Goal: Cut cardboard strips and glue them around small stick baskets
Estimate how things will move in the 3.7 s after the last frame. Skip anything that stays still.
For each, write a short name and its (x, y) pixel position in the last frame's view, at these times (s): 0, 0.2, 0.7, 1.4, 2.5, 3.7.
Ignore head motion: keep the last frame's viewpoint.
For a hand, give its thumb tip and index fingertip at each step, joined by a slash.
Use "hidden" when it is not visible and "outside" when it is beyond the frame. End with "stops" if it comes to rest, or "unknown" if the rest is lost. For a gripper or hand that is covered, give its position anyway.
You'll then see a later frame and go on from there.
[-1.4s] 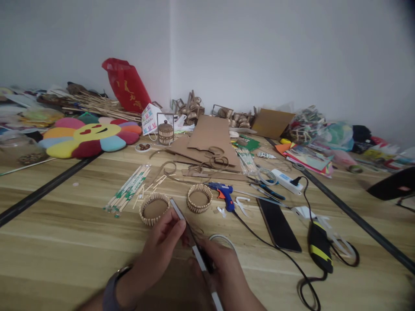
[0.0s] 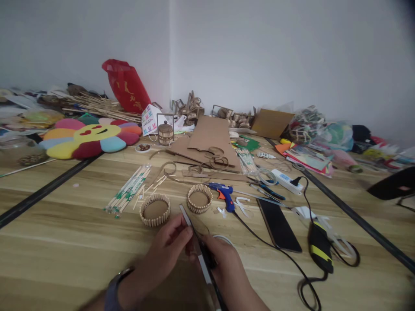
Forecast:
cardboard strip with tape patches: (200, 257) (202, 258) (201, 260) (202, 266) (195, 270) (166, 279)
large black scissors: (207, 255) (208, 254) (206, 253) (207, 258) (216, 243) (255, 246)
left hand: (197, 226)/(192, 238) (193, 222)/(189, 236) (192, 220)/(186, 234) (197, 225)/(189, 239) (189, 222)/(186, 236) (174, 212)/(169, 229)
right hand: (196, 256)/(190, 253) (196, 257)/(189, 251) (193, 261)/(189, 250) (197, 258)/(195, 261) (205, 237)/(207, 236) (187, 231)/(185, 231)

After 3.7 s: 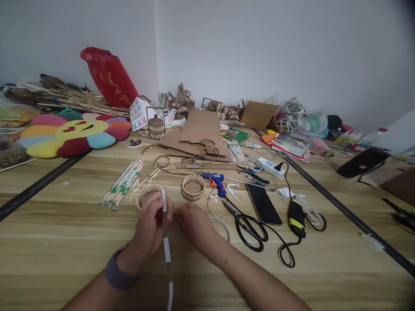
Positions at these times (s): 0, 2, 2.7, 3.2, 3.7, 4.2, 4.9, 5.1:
cardboard strip with tape patches: (167, 253) (176, 248) (174, 254) (193, 254) (206, 251) (231, 236) (246, 231) (245, 232)
left hand: (170, 198)/(167, 213) (178, 202)/(174, 213) (181, 202)/(173, 213) (187, 205)/(178, 214) (185, 206)/(179, 211) (202, 233)/(199, 246) (196, 218)/(198, 231) (197, 217)/(197, 218)

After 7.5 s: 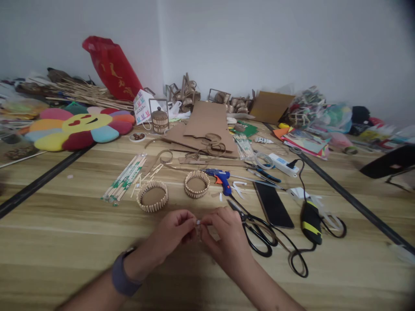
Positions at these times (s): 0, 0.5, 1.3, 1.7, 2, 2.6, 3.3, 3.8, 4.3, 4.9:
cardboard strip with tape patches: (214, 224) (216, 220) (240, 218) (238, 216) (204, 216) (221, 215) (195, 215) (192, 212) stops
white tape backing piece: hidden hidden hidden hidden (211, 211) (224, 199) (271, 191) stops
left hand: (201, 218)/(195, 229) (200, 223)/(194, 234) (197, 223)/(194, 234) (198, 223)/(194, 234) (193, 215)/(190, 224) (190, 211)/(187, 218) (200, 218)/(195, 220) (193, 211)/(192, 218) (190, 209)/(187, 220) (195, 215)/(195, 225)
right hand: (205, 223)/(202, 229) (205, 225)/(203, 231) (205, 225)/(202, 233) (204, 225)/(203, 233) (220, 208)/(218, 215) (231, 198)/(225, 200) (200, 213)/(200, 227) (198, 215)/(198, 221) (201, 208)/(198, 213) (201, 215)/(196, 219)

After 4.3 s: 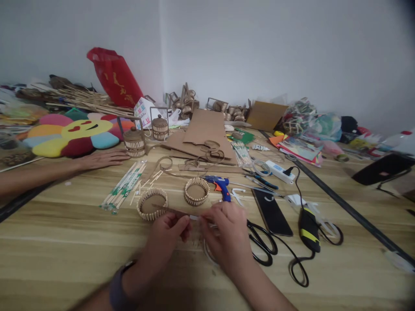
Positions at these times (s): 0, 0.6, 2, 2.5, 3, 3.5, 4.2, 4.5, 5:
left hand: (191, 217)/(188, 229) (196, 223)/(195, 234) (196, 225)/(194, 238) (198, 226)/(194, 239) (196, 225)/(195, 238) (196, 225)/(194, 239) (196, 225)/(193, 242) (195, 224)/(195, 236) (193, 220)/(192, 223)
right hand: (202, 217)/(199, 221) (201, 223)/(197, 228) (203, 224)/(198, 229) (203, 224)/(199, 230) (202, 223)/(198, 231) (201, 224)/(198, 231) (201, 224)/(198, 231) (202, 222)/(199, 231) (214, 212)/(212, 219)

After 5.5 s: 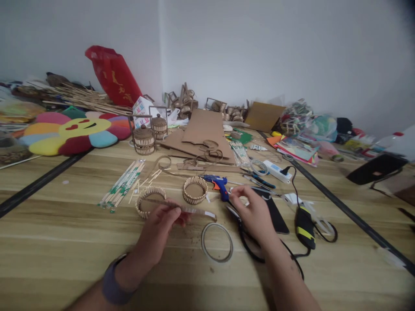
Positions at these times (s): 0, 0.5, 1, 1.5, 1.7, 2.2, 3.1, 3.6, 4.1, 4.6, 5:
cardboard strip with tape patches: (187, 209) (191, 225) (191, 226) (190, 222) (190, 223) (191, 223) (179, 208) (177, 207) (189, 226) (181, 218) (187, 221)
left hand: (184, 208)/(182, 212) (194, 227)/(193, 227) (194, 229)/(192, 235) (192, 226)/(193, 232) (192, 227)/(193, 235) (190, 226)/(194, 233) (182, 211)/(178, 210) (180, 214)/(182, 209) (188, 225)/(192, 232) (183, 220)/(187, 227) (186, 222)/(192, 228)
right hand: (232, 195)/(230, 195) (198, 222)/(198, 235) (201, 226)/(199, 237) (201, 222)/(196, 227) (201, 223)/(196, 228) (203, 224)/(196, 228) (246, 190)/(245, 194) (204, 214)/(206, 224) (197, 225)/(196, 236) (202, 222)/(199, 225) (200, 223)/(196, 228)

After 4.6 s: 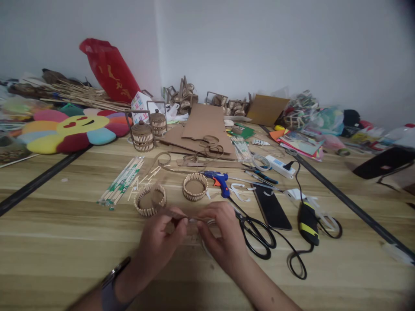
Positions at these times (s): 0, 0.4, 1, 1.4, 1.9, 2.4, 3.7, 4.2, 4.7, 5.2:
cardboard strip with tape patches: (180, 216) (186, 219) (188, 221) (188, 221) (187, 221) (187, 220) (190, 223) (172, 216) (185, 252) (198, 224)
left hand: (183, 217)/(186, 225) (186, 220)/(192, 226) (188, 222)/(194, 231) (187, 221)/(194, 230) (187, 221)/(194, 229) (188, 222)/(194, 230) (189, 223)/(193, 230) (185, 220)/(186, 230) (183, 260)/(176, 272) (176, 221)/(173, 220)
right hand: (202, 220)/(198, 223) (200, 220)/(195, 226) (201, 222)/(196, 227) (202, 221)/(197, 227) (202, 221)/(197, 226) (202, 221)/(197, 226) (207, 218)/(202, 225) (244, 189)/(240, 187) (213, 234)/(204, 229) (218, 231)/(223, 241)

